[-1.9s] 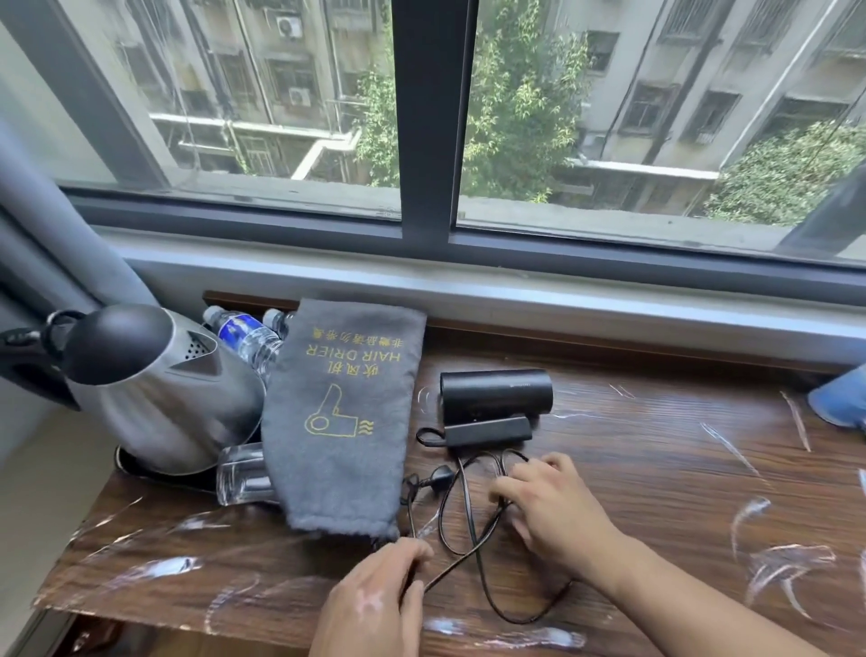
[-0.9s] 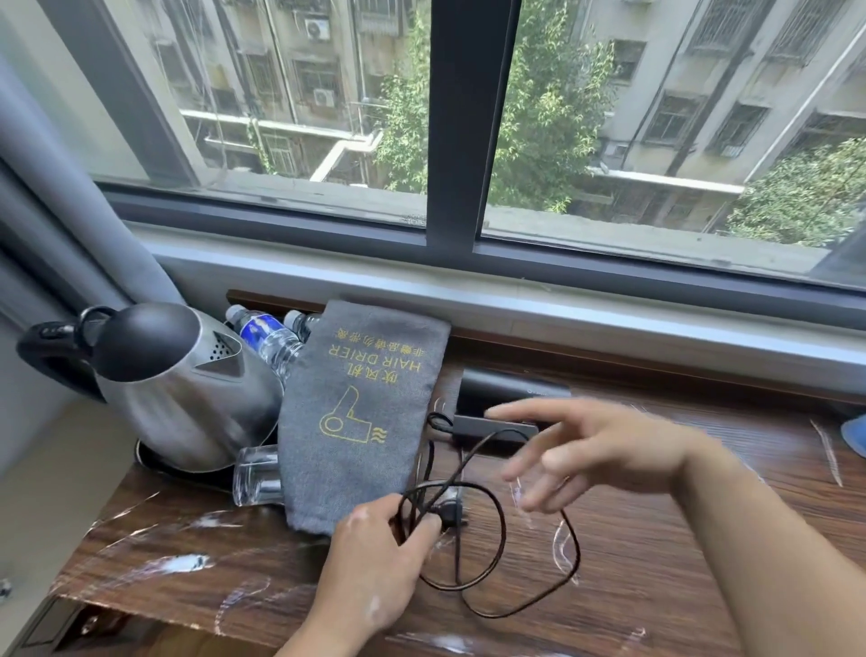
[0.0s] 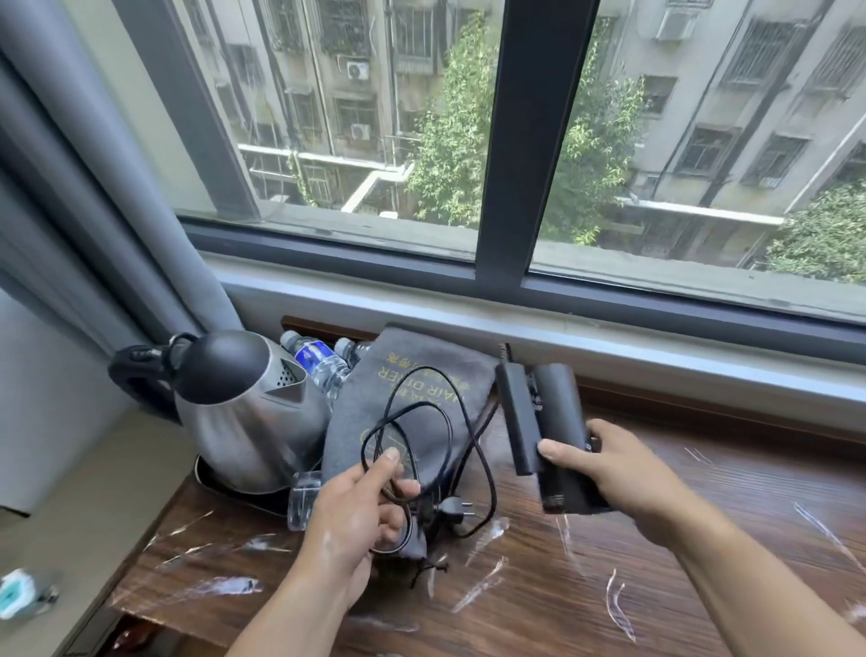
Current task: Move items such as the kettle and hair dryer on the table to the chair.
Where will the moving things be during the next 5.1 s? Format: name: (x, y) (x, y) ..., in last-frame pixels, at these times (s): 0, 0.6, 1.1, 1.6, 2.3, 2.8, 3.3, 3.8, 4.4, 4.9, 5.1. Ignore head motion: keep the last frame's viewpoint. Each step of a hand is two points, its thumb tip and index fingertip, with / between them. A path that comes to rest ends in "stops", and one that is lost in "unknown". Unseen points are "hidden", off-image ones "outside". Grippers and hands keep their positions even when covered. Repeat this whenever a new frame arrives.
black folding hair dryer with cord: (552, 427) (388, 385) (370, 386) (372, 387) (372, 387) (372, 387) (372, 387) (373, 386) (375, 388) (501, 424) (624, 497)
steel electric kettle: (248, 410) (248, 410) (248, 410) (248, 410) (248, 410) (248, 410) (248, 410) (243, 399) (238, 400) (323, 409) (417, 463)
black serving tray: (271, 504) (271, 504) (271, 504) (271, 504) (271, 504) (271, 504) (271, 504) (186, 449) (154, 454) (232, 537) outside
gray hair dryer pouch: (410, 420) (410, 420) (410, 420) (410, 420) (410, 420) (410, 420) (410, 420) (382, 401) (383, 397) (526, 464) (687, 563)
small water bottle with blue label: (318, 362) (318, 362) (318, 362) (318, 362) (318, 362) (318, 362) (318, 362) (327, 348) (328, 340) hidden hidden
clear drinking glass: (306, 501) (306, 501) (306, 501) (306, 501) (306, 501) (306, 501) (306, 501) (308, 496) (305, 502) (381, 558) (477, 640)
left hand: (396, 453)/(403, 476) (323, 426)/(360, 443) (295, 455)/(290, 424) (284, 464)/(283, 440) (293, 492)/(287, 439) (182, 469)/(192, 427) (195, 440)/(209, 400) (195, 456)/(219, 377) (190, 465)/(211, 366) (267, 485)/(308, 352) (358, 564)/(391, 387)
right hand: (538, 454)/(551, 449) (361, 385)/(414, 398) (346, 404)/(394, 391) (426, 431)/(466, 412) (395, 473)/(431, 425) (371, 495)/(445, 435) (361, 497)/(431, 430) (359, 476)/(436, 424) (340, 499)/(426, 434) (459, 588)/(552, 503) outside/(690, 601)

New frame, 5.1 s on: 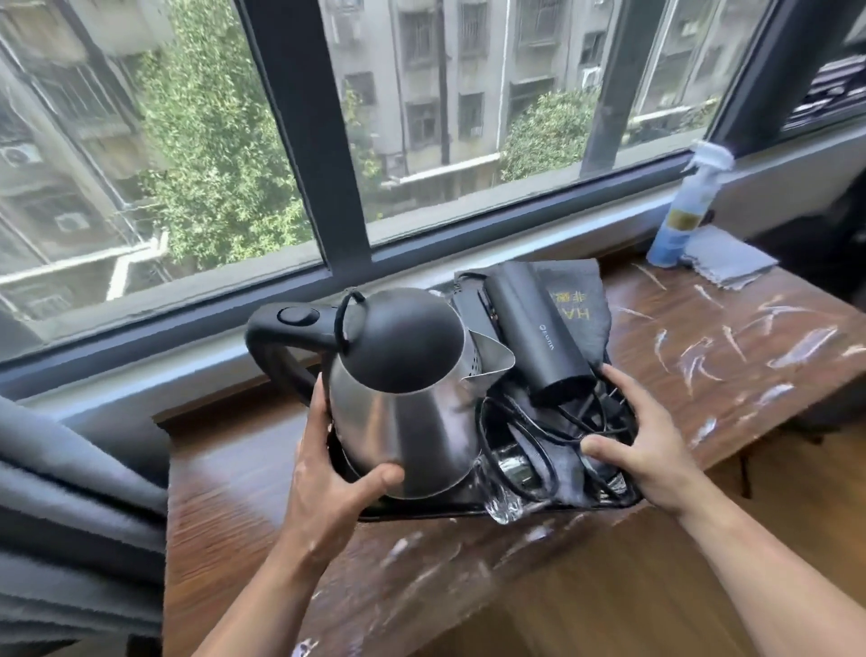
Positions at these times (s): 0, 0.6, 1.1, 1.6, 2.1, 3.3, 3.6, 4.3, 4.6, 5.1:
black folding hair dryer with cord: (530, 332) (820, 317) outside outside outside outside (859, 339) (819, 330) stops
steel electric kettle: (403, 390) (761, 366) outside outside outside outside (862, 373) (819, 362) stops
black serving tray: (467, 488) (780, 475) outside outside outside outside outside outside outside outside
gray hair dryer pouch: (579, 332) outside outside outside outside outside outside (841, 321) stops
small water bottle with blue label: hidden hidden hidden hidden hidden (849, 328) (795, 351) (753, 345) stops
small water bottle with white cap: hidden hidden hidden hidden hidden (846, 320) (793, 342) (761, 333) stops
clear drinking glass: (509, 481) (837, 463) outside outside outside outside outside (857, 372) stops
left hand: (412, 477)/(341, 366) (765, 447)/(653, 360) outside/(771, 265) outside/(847, 198) outside outside outside/(820, 378) (862, 382)/(789, 365) (851, 380)/(788, 361) (848, 378)/(786, 359)
right hand: (582, 446)/(592, 363) outside outside outside outside outside outside (861, 353)/(832, 333) stops

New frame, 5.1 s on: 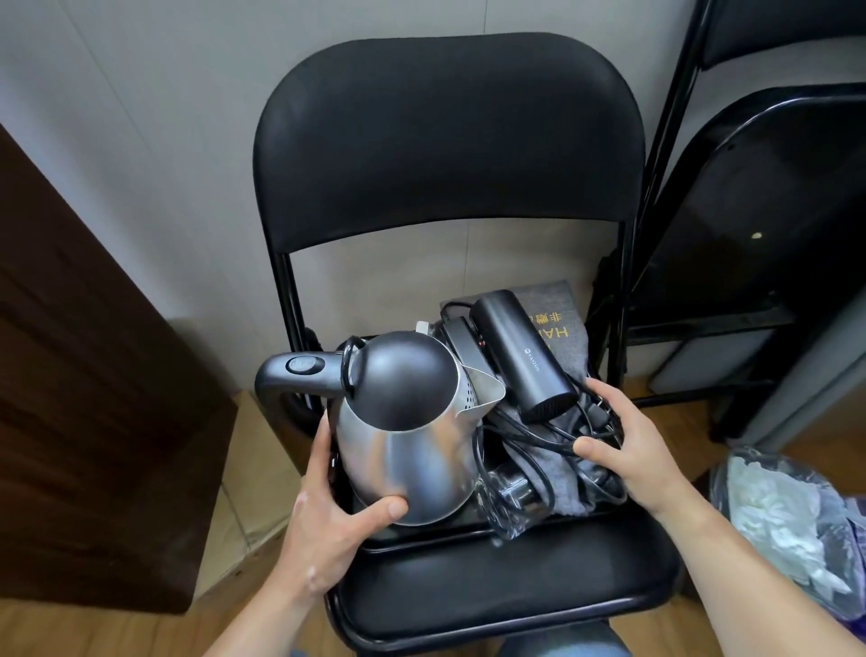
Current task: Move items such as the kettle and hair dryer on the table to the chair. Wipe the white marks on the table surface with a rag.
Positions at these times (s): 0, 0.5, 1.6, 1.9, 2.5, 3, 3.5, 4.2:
steel electric kettle: (405, 425) (419, 388) stops
black serving tray: (474, 507) (441, 438) (441, 438) (441, 438) hidden hidden hidden hidden
small water bottle with blue label: (383, 346) (403, 346) stops
left hand: (411, 512)/(342, 404) (325, 508)/(309, 426) unknown
right hand: (571, 443)/(581, 376) (619, 431)/(616, 358) unknown

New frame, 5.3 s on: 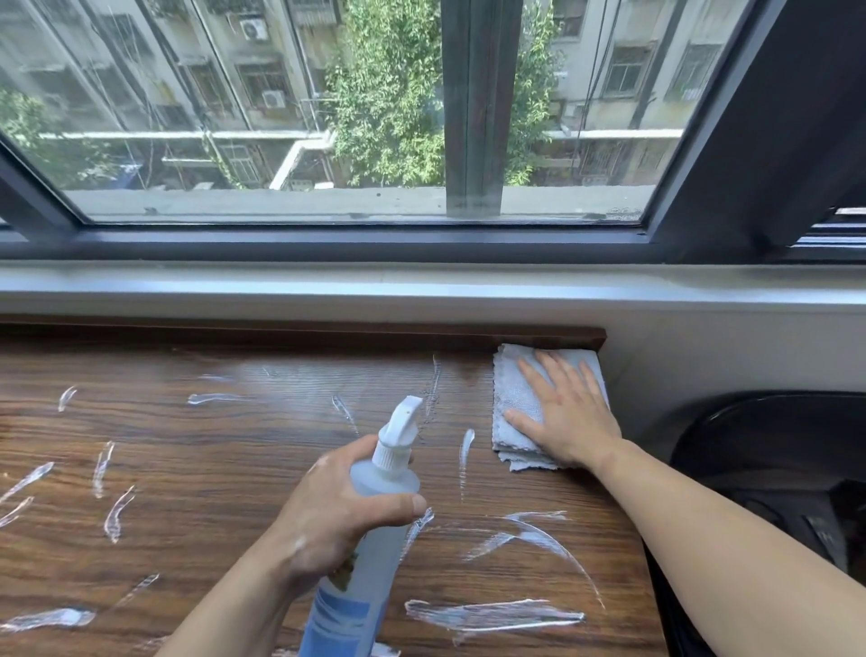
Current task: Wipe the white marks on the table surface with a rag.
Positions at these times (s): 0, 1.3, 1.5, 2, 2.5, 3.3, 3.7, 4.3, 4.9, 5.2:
white and blue spray bottle: (365, 542) (350, 564) (337, 568) (347, 549) (336, 520) (308, 533) (323, 542) (367, 556) (411, 644) (381, 649)
light gray folded rag: (548, 405) (501, 403) (503, 417) (518, 402) (471, 433) (460, 399) (521, 403) (574, 403) (580, 414) (591, 481)
left hand: (428, 510)/(417, 470) (388, 509)/(376, 462) (381, 511)/(370, 468) (394, 487)/(392, 462) (374, 462)/(373, 424) (338, 481)/(345, 419) (363, 495)/(366, 436) (426, 518)/(426, 450) (483, 656)/(469, 594) outside/(473, 559)
right hand: (512, 409)/(523, 357) (462, 400)/(462, 371) (465, 419)/(459, 388) (478, 397)/(479, 365) (426, 438)/(425, 400) (409, 397)/(429, 358) (482, 405)/(486, 363) (537, 399)/(540, 361) (544, 412)/(545, 374) (554, 483)/(550, 440)

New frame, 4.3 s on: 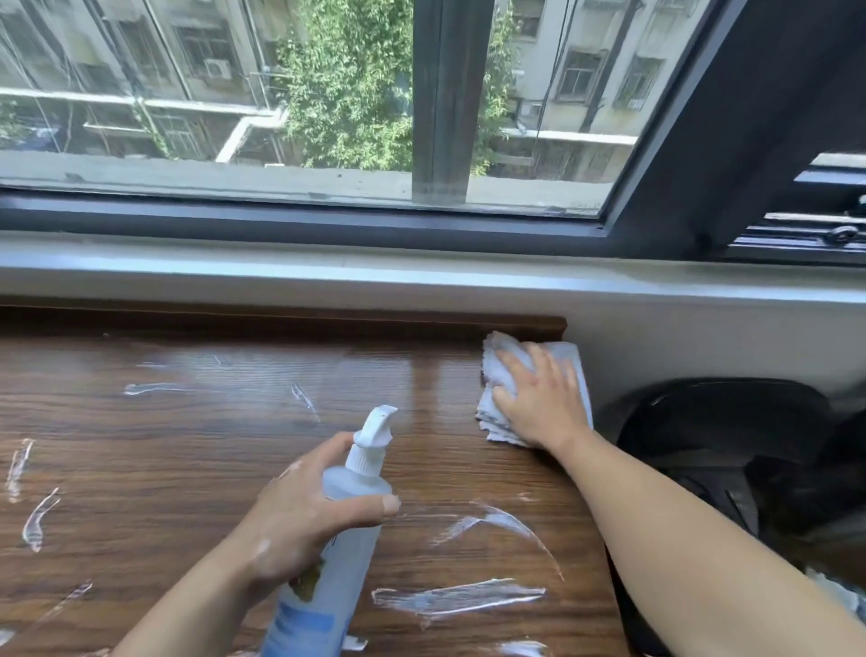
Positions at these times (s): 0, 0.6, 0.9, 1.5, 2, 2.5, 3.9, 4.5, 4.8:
white and blue spray bottle: (332, 549) (384, 638) (352, 650) outside outside outside outside outside outside
light gray folded rag: (534, 390) (540, 401) (550, 465) (517, 407) (548, 498) (540, 449) (554, 531) (536, 453) (560, 589)
left hand: (397, 506)/(394, 437) (454, 638)/(436, 579) (420, 652)/(443, 544) outside/(420, 570) outside/(393, 656) outside outside outside outside
right hand: (501, 386)/(502, 350) (507, 400)/(507, 362) (516, 467)/(512, 426) (477, 400)/(489, 371) (507, 491)/(518, 445) (508, 454)/(516, 414) (523, 551)/(527, 505) (505, 462)/(514, 430) (526, 612)/(533, 558)

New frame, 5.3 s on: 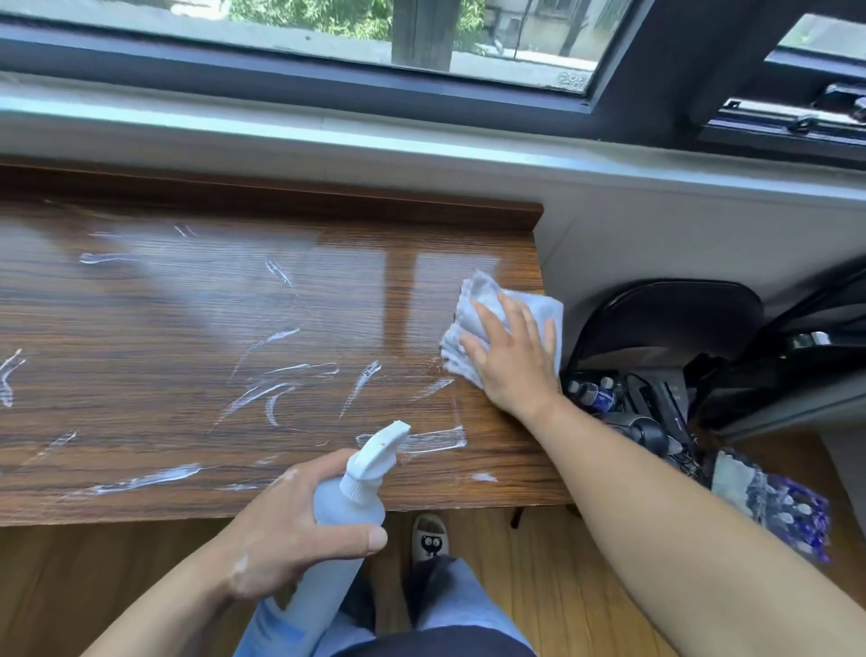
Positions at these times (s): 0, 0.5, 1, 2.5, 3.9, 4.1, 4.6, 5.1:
white and blue spray bottle: (327, 549) (320, 542) (310, 555) (287, 547) (240, 591) (238, 601) (314, 566) (358, 504)
light gray folded rag: (502, 329) (511, 356) (518, 422) (472, 416) (435, 395) (448, 330) (472, 391) (507, 440)
left hand: (386, 544)/(399, 456) (394, 511)/(400, 440) (380, 522)/(384, 464) (347, 519)/(356, 457) (297, 563)/(319, 492) (301, 568)/(321, 499) (369, 558)/(385, 473) (423, 459)/(425, 400)
right hand: (469, 338)/(477, 311) (476, 359)/(486, 333) (480, 432)/(489, 396) (432, 429)/(434, 395) (395, 403)/(407, 366) (406, 334)/(423, 305) (432, 403)/(441, 362) (470, 462)/(474, 414)

